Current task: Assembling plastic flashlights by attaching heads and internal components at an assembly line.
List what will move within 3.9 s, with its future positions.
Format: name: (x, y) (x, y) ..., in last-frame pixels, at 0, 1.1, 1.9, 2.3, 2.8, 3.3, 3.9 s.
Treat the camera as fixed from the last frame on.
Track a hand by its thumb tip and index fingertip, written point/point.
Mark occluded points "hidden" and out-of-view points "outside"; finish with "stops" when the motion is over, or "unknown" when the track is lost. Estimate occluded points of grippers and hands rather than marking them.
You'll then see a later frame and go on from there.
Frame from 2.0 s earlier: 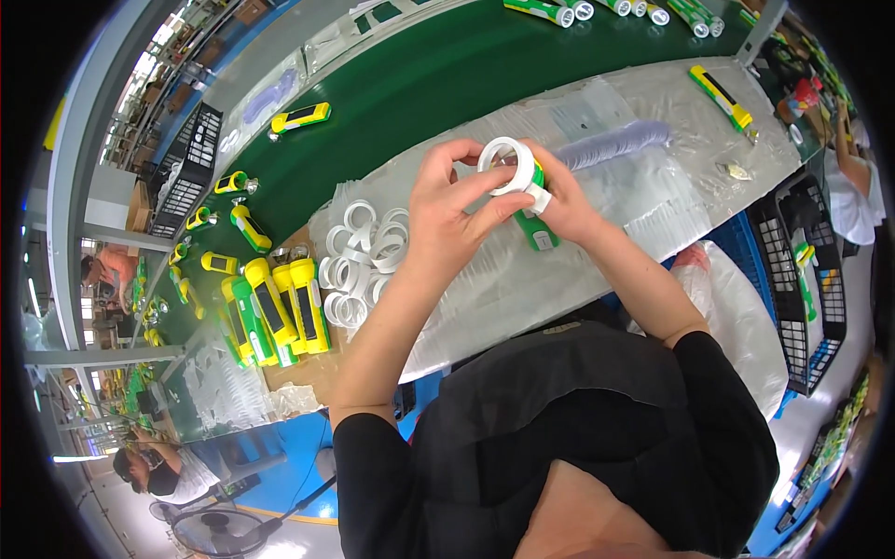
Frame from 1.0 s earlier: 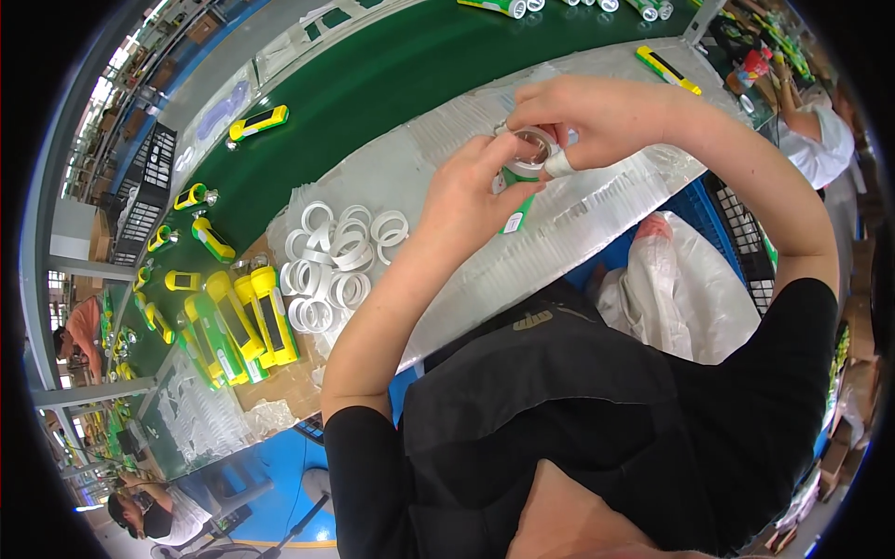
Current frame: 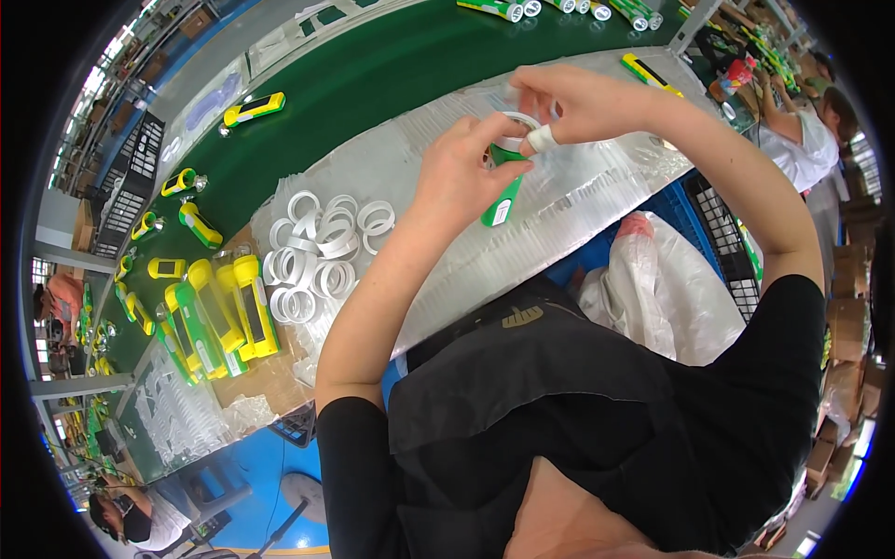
green and yellow flashlight: (502, 189) (497, 185) (503, 191) (500, 193) (498, 187) (466, 113) (415, 77)
white plastic ring: (516, 134) (513, 133) (514, 134) (514, 138) (513, 134) (480, 76) (432, 48)
left hand: (527, 165)/(518, 134) (519, 168)/(512, 135) (529, 166)/(518, 136) (527, 164)/(514, 130) (528, 167)/(514, 126) (474, 149)/(447, 102) (397, 101)/(382, 74)
right hand: (532, 139)/(537, 114) (510, 152)/(529, 115) (513, 143)/(537, 106) (513, 142)/(524, 105) (515, 144)/(509, 112) (472, 101)/(460, 85) (435, 42)/(428, 42)

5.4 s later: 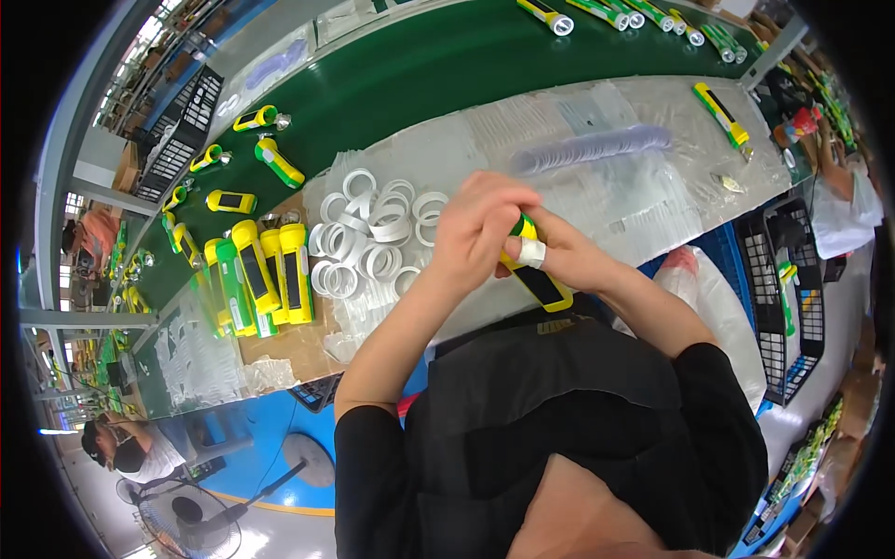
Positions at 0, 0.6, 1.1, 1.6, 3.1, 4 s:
green and yellow flashlight: (536, 273) (587, 244) (556, 261) (521, 280) (545, 221) (548, 223)
white plastic ring: hidden hidden hidden hidden (537, 180) (569, 171)
clear plastic lens: hidden (518, 164) (533, 216) (508, 235) (537, 180) (568, 172)
left hand: (497, 191)/(524, 190) (526, 179)/(520, 141) (520, 228)/(534, 189) (503, 240)/(519, 213) (539, 221)/(540, 174) (570, 208)/(569, 169)
right hand: (506, 236)/(492, 218) (586, 196)/(557, 183) (535, 226)/(516, 212) (508, 230)/(485, 224) (558, 196)/(549, 140) (578, 194)/(583, 162)

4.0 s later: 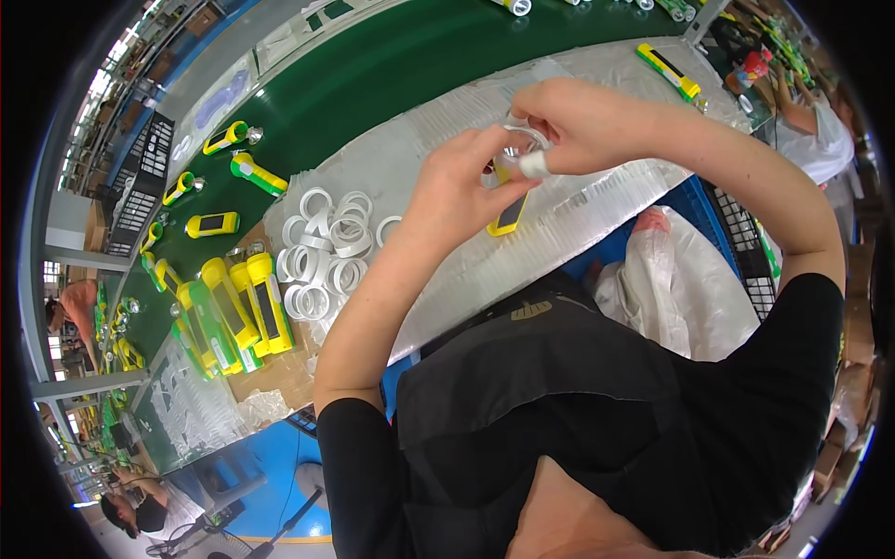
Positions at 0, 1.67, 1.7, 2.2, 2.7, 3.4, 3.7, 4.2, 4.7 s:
green and yellow flashlight: (509, 200) (452, 22) (455, 21) stops
green and yellow flashlight: (259, 173) (268, 175) (268, 173) (419, 139) (490, 265) (524, 217) (526, 221) (481, 269) (450, 231)
white plastic ring: (522, 145) (466, 41) (470, 40) (457, 24) stops
clear plastic lens: (522, 147) (467, 43) (470, 42) (456, 25) stops
clear plastic lens: hidden hidden hidden hidden hidden (461, 160) (460, 162) (470, 224) (448, 190)
left hand: (530, 183)/(522, 144) (282, 172)/(267, 161) (282, 169)/(269, 159) (433, 183)/(428, 146) (456, 194)/(466, 188) (477, 168)/(457, 137) (474, 179)/(467, 138) (457, 236)/(473, 205) (420, 215)/(423, 182)
right hand: (535, 167)/(535, 135) (462, 21)/(438, 15) (468, 19)/(444, 13) (414, 98)/(397, 119) (481, 253)/(450, 237) (528, 169)/(497, 165) (518, 181)/(489, 175) (462, 230)/(439, 225) (448, 194)/(428, 186)

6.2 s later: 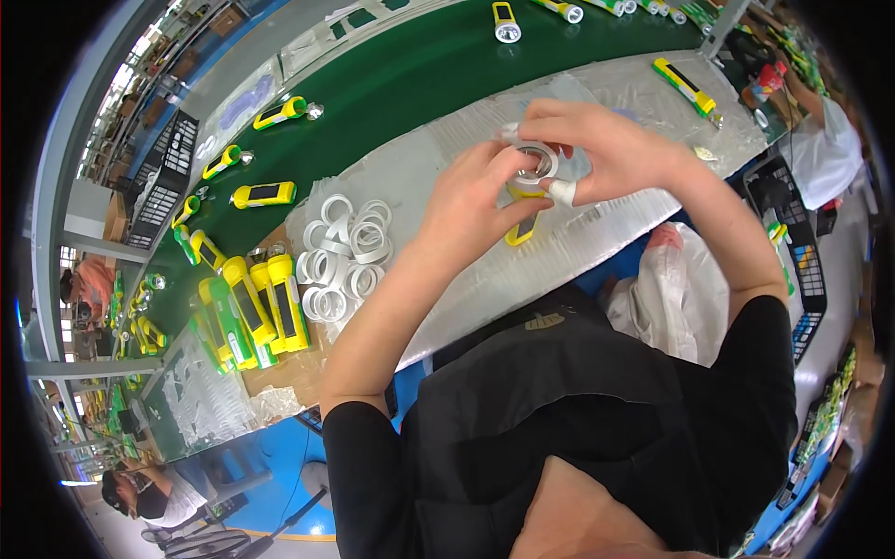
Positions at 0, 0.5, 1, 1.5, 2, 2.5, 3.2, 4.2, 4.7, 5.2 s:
green and yellow flashlight: (524, 210) (525, 208) (523, 212) (520, 216) (523, 211) (521, 212) (511, 209) (453, 38) (469, 29) (469, 29)
green and yellow flashlight: (280, 113) (280, 113) (280, 113) (280, 113) (280, 113) (280, 113) (280, 113) (289, 102) (393, 65) (477, 182)
white plastic ring: (531, 165) (538, 161) (545, 164) (525, 157) (537, 152) (535, 160) (515, 158) (454, 54) (456, 51) (459, 46)
clear plastic lens: (531, 165) (538, 160) (545, 164) (541, 163) (538, 161) (535, 160) (514, 159) (455, 58) (457, 54) (459, 47)
left hand: (542, 206)/(535, 164) (550, 200)/(541, 165) (552, 196)/(549, 163) (542, 188)/(536, 160) (550, 185)/(541, 155) (548, 183)/(538, 151) (530, 189)/(520, 157) (331, 83)/(312, 86) (374, 74)/(390, 81) (462, 220)/(448, 167)
right hand: (552, 178)/(532, 140) (568, 163)/(541, 146) (561, 177)/(555, 139) (518, 169)/(540, 133) (537, 163)/(546, 124) (531, 176)/(546, 134) (519, 179)/(530, 142) (473, 41)/(452, 33) (460, 78)/(428, 44) (487, 217)/(461, 157)

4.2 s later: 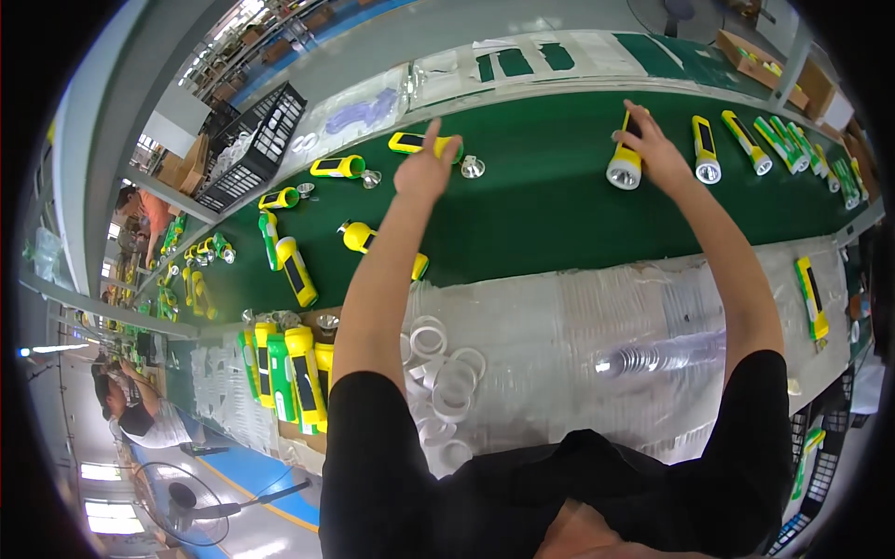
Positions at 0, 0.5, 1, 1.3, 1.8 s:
green and yellow flashlight: (626, 150) (654, 157) stops
green and yellow flashlight: (424, 145) (574, 209) (605, 440) (577, 493) (589, 521)
white plastic ring: (624, 173) (637, 193) (659, 229) stops
clear plastic lens: (622, 177) (636, 196) (658, 229) stops
left hand: (479, 145)/(455, 133) (546, 205)/(557, 208) (568, 431)/(582, 370) (542, 417)/(549, 395) (604, 478)/(630, 440)
right hand: (645, 161)/(628, 142) (631, 238)/(617, 183) (591, 431)/(600, 366) (553, 466)/(574, 412) (589, 462)/(575, 429)

